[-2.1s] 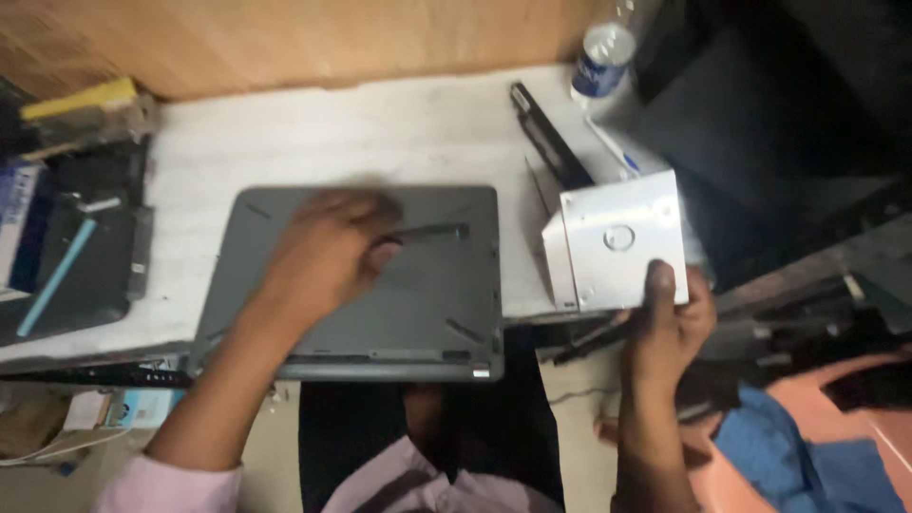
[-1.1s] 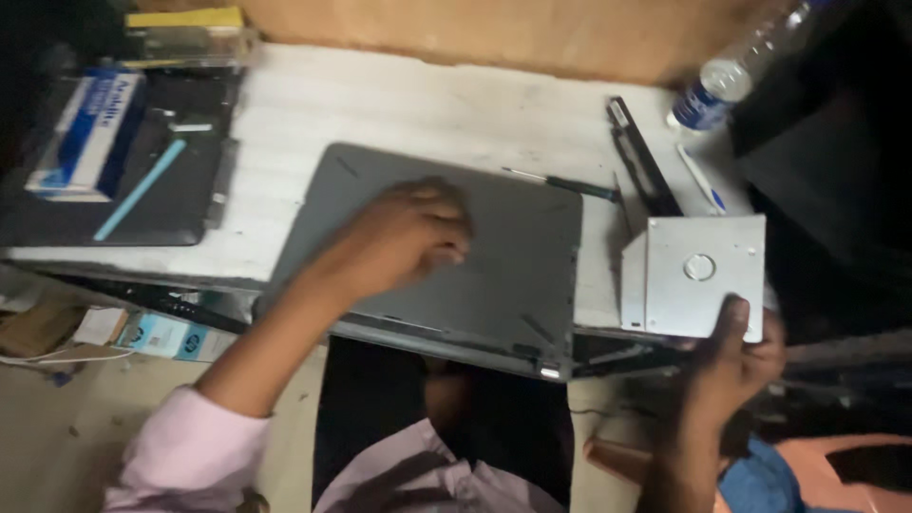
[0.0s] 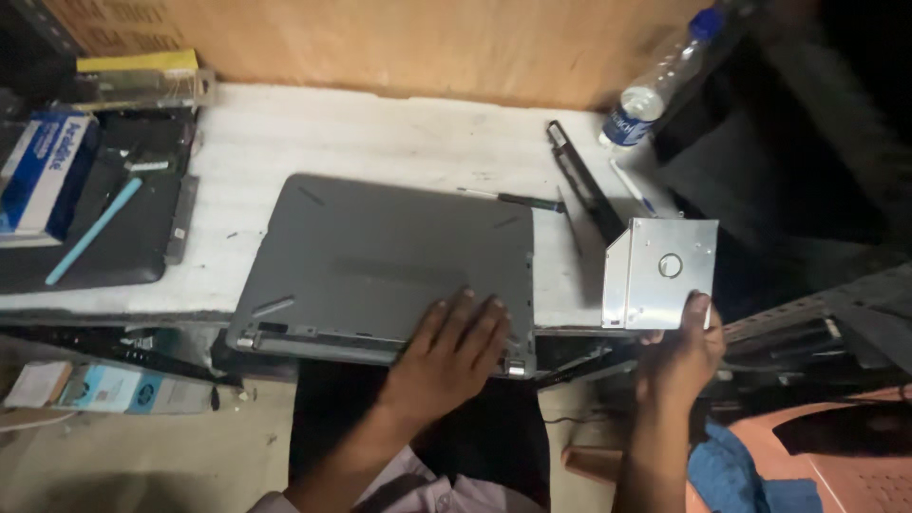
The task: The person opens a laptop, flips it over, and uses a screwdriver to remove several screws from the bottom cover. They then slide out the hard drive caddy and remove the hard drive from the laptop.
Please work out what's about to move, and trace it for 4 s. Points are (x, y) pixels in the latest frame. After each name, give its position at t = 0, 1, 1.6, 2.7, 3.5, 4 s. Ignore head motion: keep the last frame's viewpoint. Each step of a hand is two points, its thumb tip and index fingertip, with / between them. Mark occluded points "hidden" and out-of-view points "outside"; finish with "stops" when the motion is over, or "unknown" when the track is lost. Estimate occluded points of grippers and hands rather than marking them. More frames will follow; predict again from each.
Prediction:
gray laptop: (392, 274) (403, 277) (393, 296) (378, 285) (375, 311) (341, 307)
silver hard drive caddy: (663, 274) (676, 272) (675, 270) (722, 271) (505, 422) (514, 339)
left hand: (495, 350)/(500, 314) (322, 374)/(338, 307) (283, 369)/(303, 322) (268, 373)/(296, 305) (285, 420)/(322, 342) (303, 372)/(306, 333)
right hand: (706, 297)/(681, 296) (713, 293)/(689, 291) (713, 297)/(679, 295) (746, 308)/(762, 307) (641, 450)/(725, 453) (583, 338)/(591, 307)

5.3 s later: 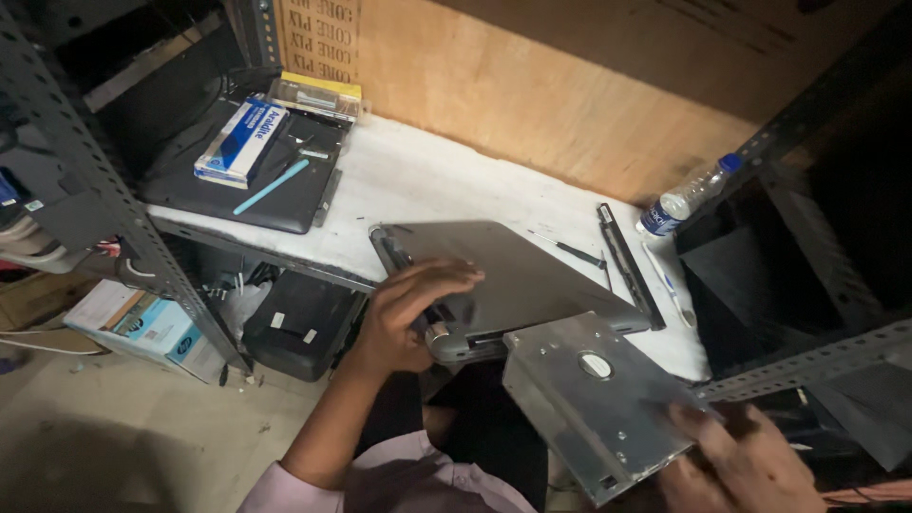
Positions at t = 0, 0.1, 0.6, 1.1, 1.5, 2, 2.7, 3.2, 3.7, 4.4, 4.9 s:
silver hard drive caddy: (601, 402) (601, 402) (593, 369) (564, 380) (569, 395) (565, 396) (563, 375) (564, 371) (555, 370) (564, 379) (556, 380)
left hand: (456, 323)/(466, 287) (455, 321)/(451, 288) (449, 316)/(430, 308) (450, 307)/(417, 311) (452, 309)/(415, 318) (450, 312)/(416, 318) (450, 313)/(417, 323) (448, 309)/(414, 321) (448, 320)/(430, 312) (484, 340)/(455, 331) (477, 345)/(450, 335)
right hand: (660, 426)/(667, 398) (664, 425)/(671, 399) (653, 380)/(669, 355) (622, 403)/(619, 377) (610, 404)/(634, 412) (611, 407)/(630, 411) (613, 399)/(624, 395) (616, 375)/(625, 382) (600, 408)/(614, 378) (563, 452)/(580, 388) (555, 425)/(560, 382)

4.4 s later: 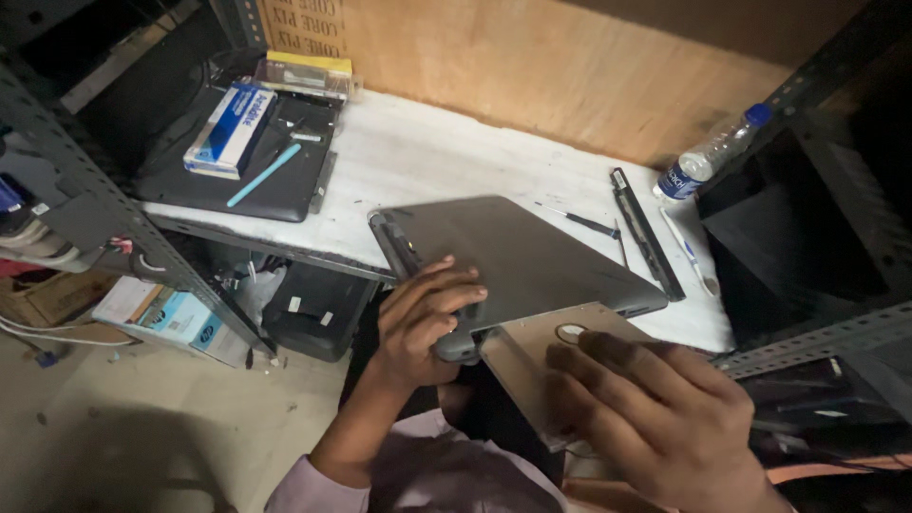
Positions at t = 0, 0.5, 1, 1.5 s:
silver hard drive caddy: (563, 368) (555, 367) (547, 356) (521, 354)
right hand: (561, 445)/(580, 376) (555, 415)/(560, 370) (546, 362)/(567, 368) (521, 339)/(528, 331)

